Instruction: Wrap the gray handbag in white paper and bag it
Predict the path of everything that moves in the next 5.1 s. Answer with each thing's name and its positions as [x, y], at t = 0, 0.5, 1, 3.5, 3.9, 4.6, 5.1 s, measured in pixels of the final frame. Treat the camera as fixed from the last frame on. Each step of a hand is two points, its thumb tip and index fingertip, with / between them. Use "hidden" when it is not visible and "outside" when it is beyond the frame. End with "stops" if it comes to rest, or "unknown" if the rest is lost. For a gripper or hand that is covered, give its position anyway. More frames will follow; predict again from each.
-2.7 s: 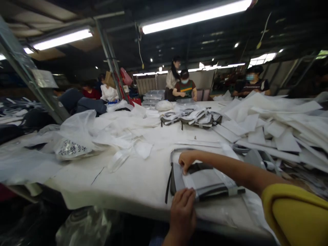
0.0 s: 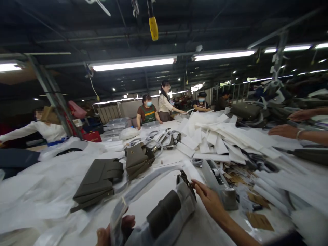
gray handbag wrapped in white paper: [164, 219] [172, 205] [161, 220] [177, 241] stops
right hand: [196, 185]/[191, 181] [195, 202]/[193, 193] [195, 203]/[194, 195] [249, 195]/[242, 193] [248, 184]/[244, 184] [245, 193]/[244, 195] [243, 160]/[241, 163]

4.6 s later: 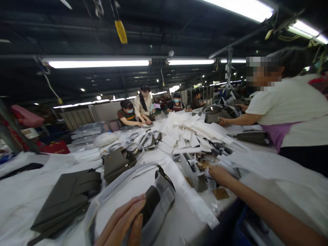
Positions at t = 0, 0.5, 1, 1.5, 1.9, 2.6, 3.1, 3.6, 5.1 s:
brown hang tag with string: hidden hidden [190, 171] [197, 178] [192, 179] [180, 193] [178, 185] [177, 195] [177, 185]
left hand: [135, 217]/[144, 204] [168, 177]/[171, 169] [191, 156]/[190, 152] [197, 170]/[194, 170] [187, 165]/[185, 167] [180, 158]/[184, 158] [175, 157]/[177, 154] [178, 156]/[181, 154] [179, 163]/[181, 161]
right hand: [211, 173]/[211, 175] [206, 147]/[205, 150] [191, 156]/[191, 157] [193, 159]/[192, 161] [194, 162]/[194, 165] [184, 181]/[177, 172] [187, 176]/[180, 169] [192, 178]/[181, 168] [200, 173]/[192, 173]

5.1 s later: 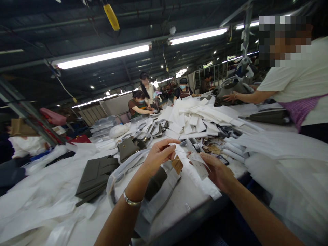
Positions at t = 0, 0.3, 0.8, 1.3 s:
brown hang tag with string: [177, 165] [176, 168] [177, 171] [183, 176]
left hand: [177, 145]/[181, 144] [177, 147]/[181, 145] [173, 144]/[178, 141] [183, 159]/[187, 157]
right hand: [200, 154]/[193, 155] [197, 158]/[189, 161] [186, 170]/[185, 171] [177, 180]/[175, 174]

